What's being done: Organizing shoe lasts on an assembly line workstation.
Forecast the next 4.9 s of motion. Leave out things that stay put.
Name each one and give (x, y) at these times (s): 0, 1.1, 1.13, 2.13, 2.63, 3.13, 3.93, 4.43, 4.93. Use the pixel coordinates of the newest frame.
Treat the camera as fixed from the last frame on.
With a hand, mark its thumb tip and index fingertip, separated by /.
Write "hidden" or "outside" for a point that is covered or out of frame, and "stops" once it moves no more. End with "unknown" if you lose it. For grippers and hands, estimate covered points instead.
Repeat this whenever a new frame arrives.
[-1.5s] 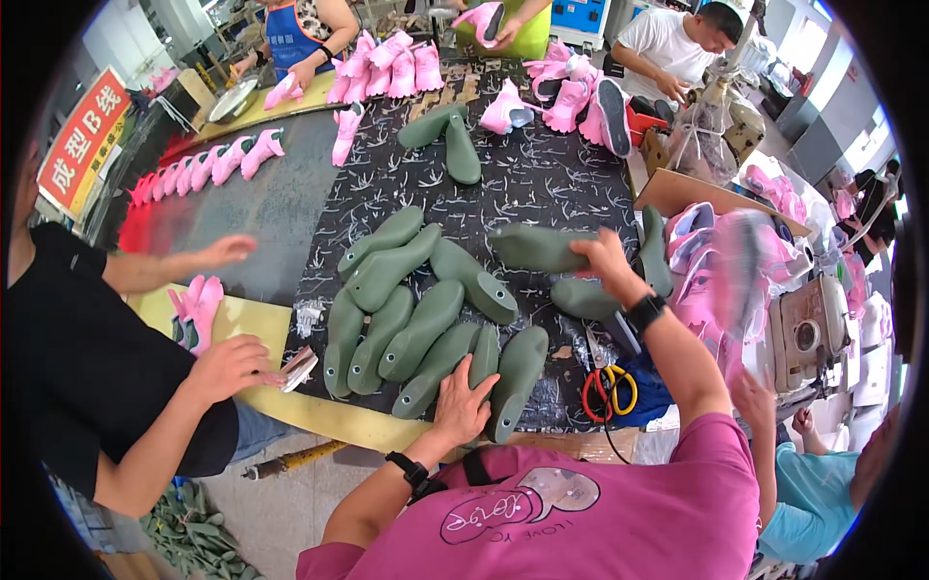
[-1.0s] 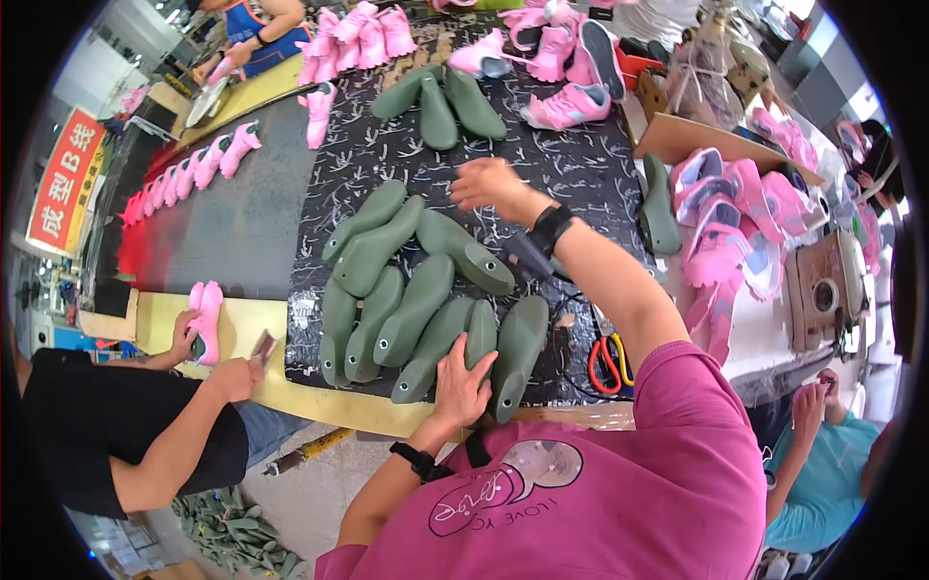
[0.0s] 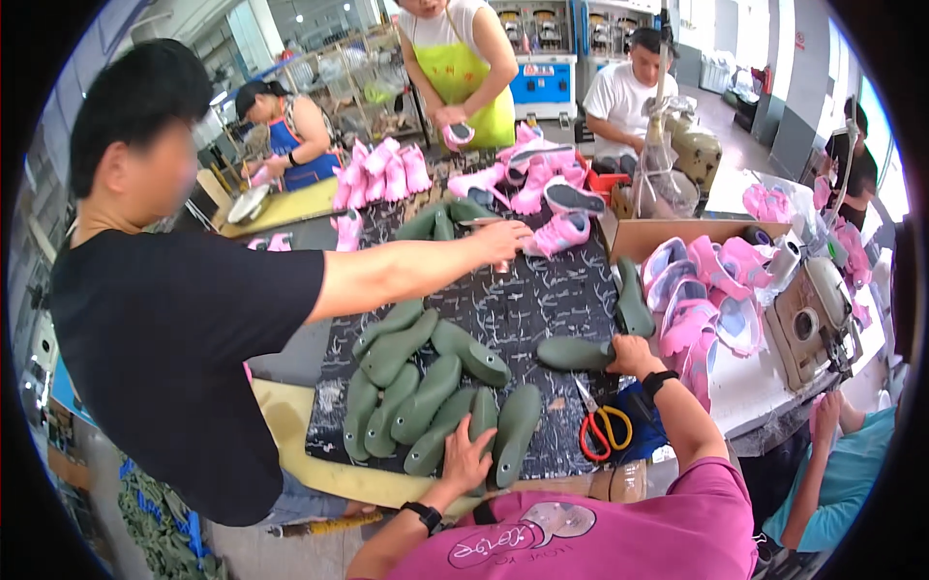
green shoe last: (575, 354) (530, 390) (527, 389) (520, 318) (520, 227) stops
green shoe last: (631, 297) (631, 297) (631, 297) (631, 297) (631, 297) (631, 296) (501, 345) stops
red and yellow scissors: (599, 423) (599, 423) (599, 423) (599, 423) (599, 423) (599, 423) (597, 424) (607, 338) (610, 304)
left hand: (488, 456)/(494, 431) (493, 429)/(495, 392) (493, 432)/(494, 392) (486, 476)/(494, 451) (483, 472)/(493, 447) (487, 465)/(496, 444) (475, 473)/(458, 442) (486, 467)/(461, 433) (404, 436)/(392, 422)
right hand: (609, 370)/(617, 348) (568, 357)/(563, 341) (565, 374)/(559, 359) (523, 322)/(521, 320) (594, 299)/(601, 289) (625, 293)/(630, 300) (601, 433)/(607, 415) (610, 343)/(617, 328) (548, 426)/(555, 395)

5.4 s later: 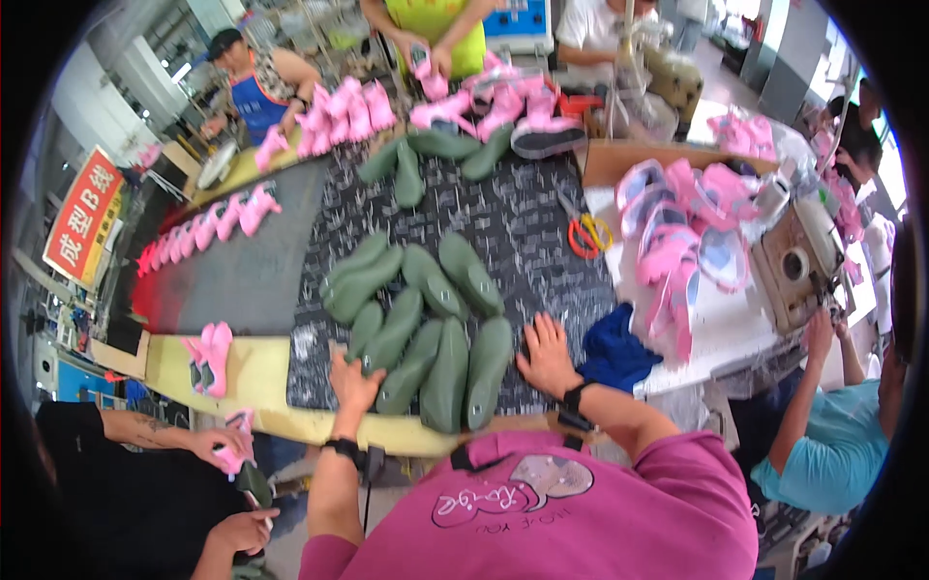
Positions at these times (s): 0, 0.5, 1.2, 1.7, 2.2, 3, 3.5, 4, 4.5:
green shoe last: (363, 332) (318, 358) (317, 367) (305, 375) stops
green shoe last: (392, 329) (348, 358) (345, 374) (334, 372) stops
green shoe last: (411, 365) (411, 365) (411, 365) (411, 365) (418, 360) (360, 377) stops
green shoe last: (444, 374) (444, 374) (444, 374) (444, 374) (444, 374) (455, 371) (412, 359) (395, 371) (395, 371)
left hand: (379, 375)/(357, 364) (336, 394)/(316, 388) (338, 409)/(318, 408) (396, 393)/(368, 377) (412, 393)/(392, 370) (465, 384)/(440, 366) (424, 374)/(402, 358) (518, 397)/(505, 363) (479, 386)/(467, 362)

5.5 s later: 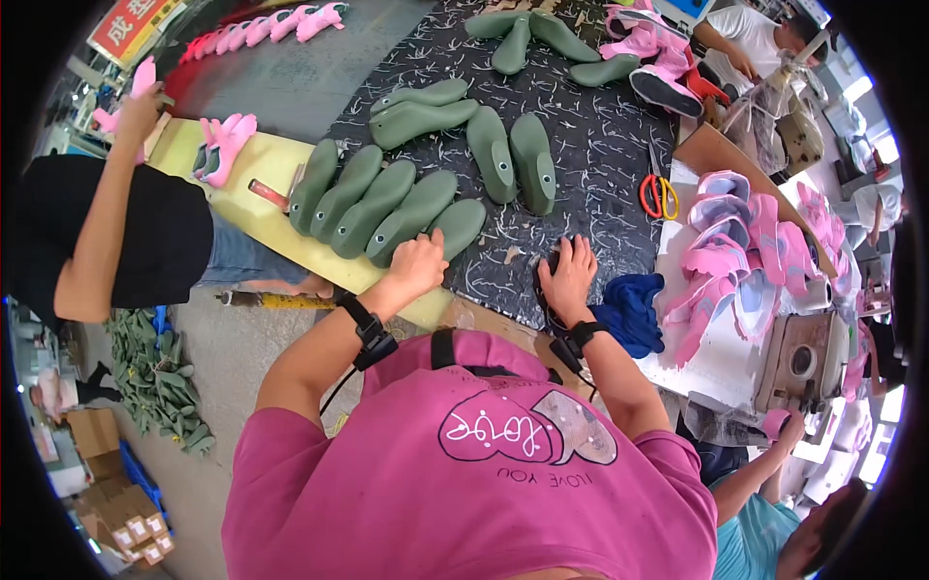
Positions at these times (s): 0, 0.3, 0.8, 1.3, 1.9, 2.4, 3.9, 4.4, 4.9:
green shoe last: (533, 162) (534, 163) (500, 146) stops
green shoe last: (492, 154) (492, 154) (465, 154) (465, 145) stops
green shoe last: (451, 233) (459, 243) (457, 233) (457, 226) (430, 254) stops
bundle of green shoe lasts: hidden hidden hidden (405, 465) (405, 465) (405, 465) (415, 465) (400, 483) (431, 483)
yellow cord: hidden hidden hidden (400, 458) (400, 458) (400, 458) (423, 472) (418, 480) (407, 496)
left hand: (445, 272)/(435, 238) (451, 274)/(440, 243) (459, 269)/(443, 245) (465, 254)/(450, 239) (406, 479)/(405, 482) (491, 493)/(492, 493) (433, 476)/(435, 478) (436, 496)/(439, 495) (419, 485)/(416, 490)
right hand: (548, 261)/(569, 239) (537, 182)/(554, 167) (489, 162)/(505, 149) (525, 263)/(525, 236) (527, 258)/(522, 233) (535, 244)/(529, 218) unknown

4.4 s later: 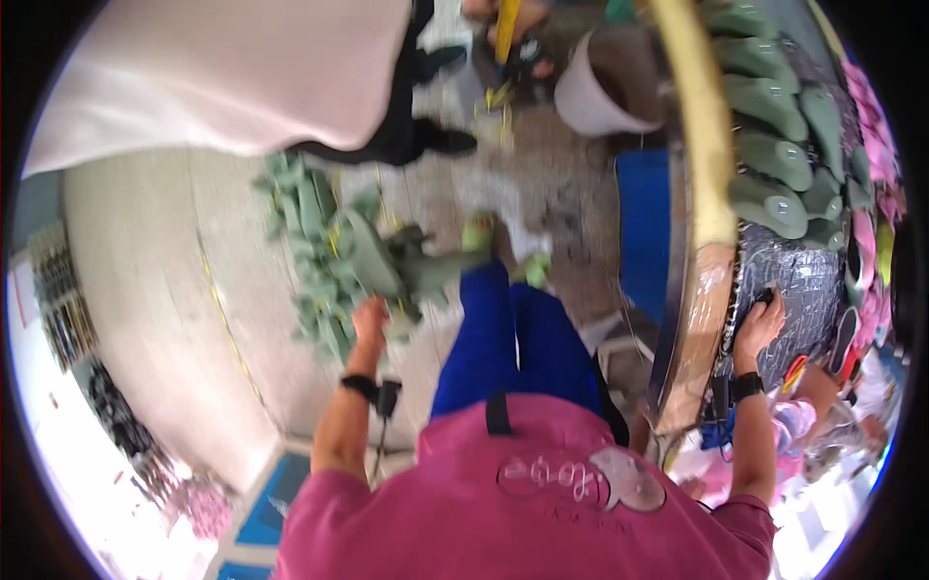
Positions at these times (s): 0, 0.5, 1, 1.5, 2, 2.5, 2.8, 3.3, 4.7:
bundle of green shoe lasts: (386, 268) (543, 382) outside (863, 450) (842, 362) (812, 350) (812, 350) (812, 350) (814, 360)
yellow cord: (423, 295) (500, 363) hidden hidden (823, 360) (779, 343) (780, 350) (763, 361) (793, 367)
left hand: (391, 311)/(394, 312) (497, 350)/(479, 348) unknown
right hand: (765, 309)/(778, 297) (582, 369)/(589, 331) unknown

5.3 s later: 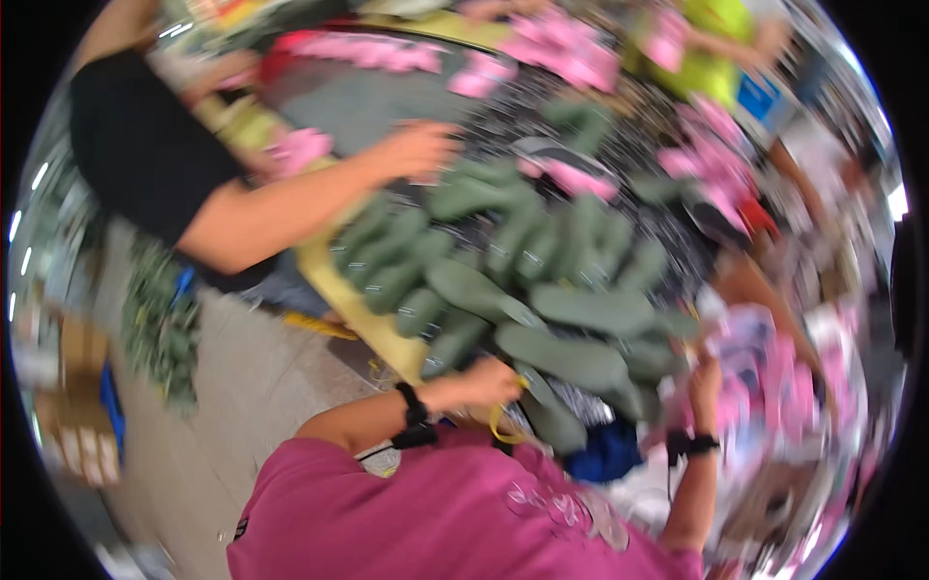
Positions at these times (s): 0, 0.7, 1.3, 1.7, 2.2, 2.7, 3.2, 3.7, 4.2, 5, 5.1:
red and yellow scissors: hidden hidden (715, 326) (744, 434) (778, 512) (735, 390) (786, 399) (717, 515) (567, 464) (543, 433) (549, 427)
yellow cord: (511, 399) (507, 396) (503, 392) (503, 392) (503, 392) (503, 392) (503, 392) (503, 392) (502, 378) (505, 378) (511, 382)
left hand: (509, 394)/(499, 390) (544, 399)/(545, 391) (560, 268)/(652, 211) (710, 369)/(771, 314) (667, 438)/(711, 394) (642, 428)/(676, 386) (680, 374)/(703, 337) (452, 404)/(480, 365) (515, 373)/(498, 375) (507, 361)/(504, 377) (521, 375)/(515, 383)
right hand: (694, 361)/(694, 348) (677, 329)/(690, 317) (715, 338)/(729, 327) (736, 405)/(736, 401) (795, 554)/(832, 490) (744, 559)/(779, 477) (807, 501)/(847, 380) (681, 506)/(705, 445) (563, 456)/(548, 460) (549, 415)/(529, 433) (548, 412)/(531, 428)

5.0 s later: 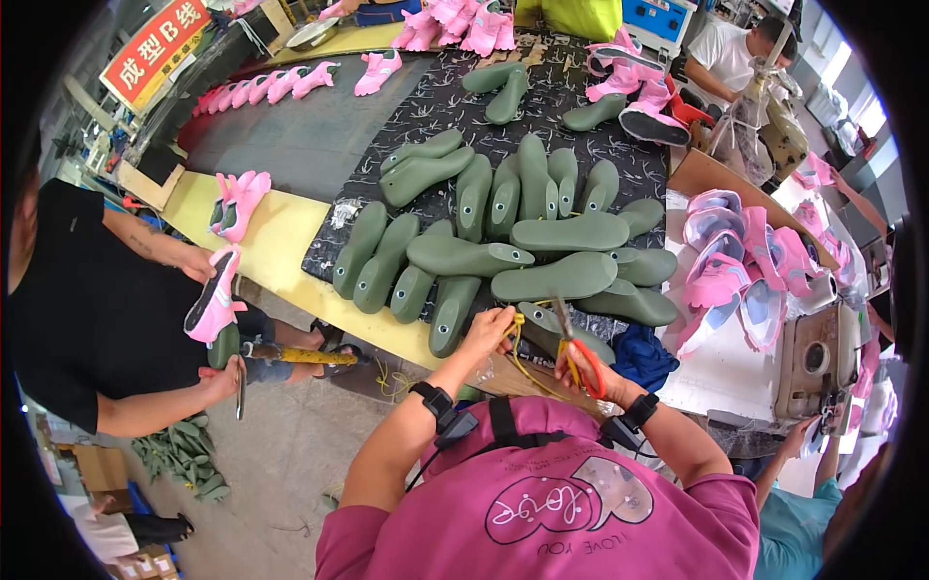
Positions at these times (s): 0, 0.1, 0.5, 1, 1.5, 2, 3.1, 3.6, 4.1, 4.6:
red and yellow scissors: (575, 352) (579, 344) (558, 335) (581, 365) (551, 350) (610, 323) (646, 164) stops
bundle of green shoe lasts: (563, 249) (563, 249) (563, 249) (563, 249) (563, 249) (563, 249) (579, 209) (606, 141) (553, 221) (542, 214)
yellow cord: (517, 323) (524, 326) (517, 327) (512, 334) (510, 334) (482, 323) (529, 231) (607, 8) (578, 96) (522, 13)
left hand: (513, 306)/(515, 324) (531, 315)/(527, 327) (524, 317)/(523, 330) (516, 326)/(517, 340) (512, 326)/(513, 339) (479, 321)/(483, 335) (524, 204)/(530, 239) outside (613, 46)/(597, 71) outside
right hand: (571, 343)/(558, 371) (570, 340)/(558, 364) (548, 338)/(551, 358) (571, 362)/(580, 387) (539, 352)/(557, 376) (592, 328)/(609, 327) (520, 263)/(511, 241) outside (545, 158)/(546, 148) (558, 56)/(554, 93)

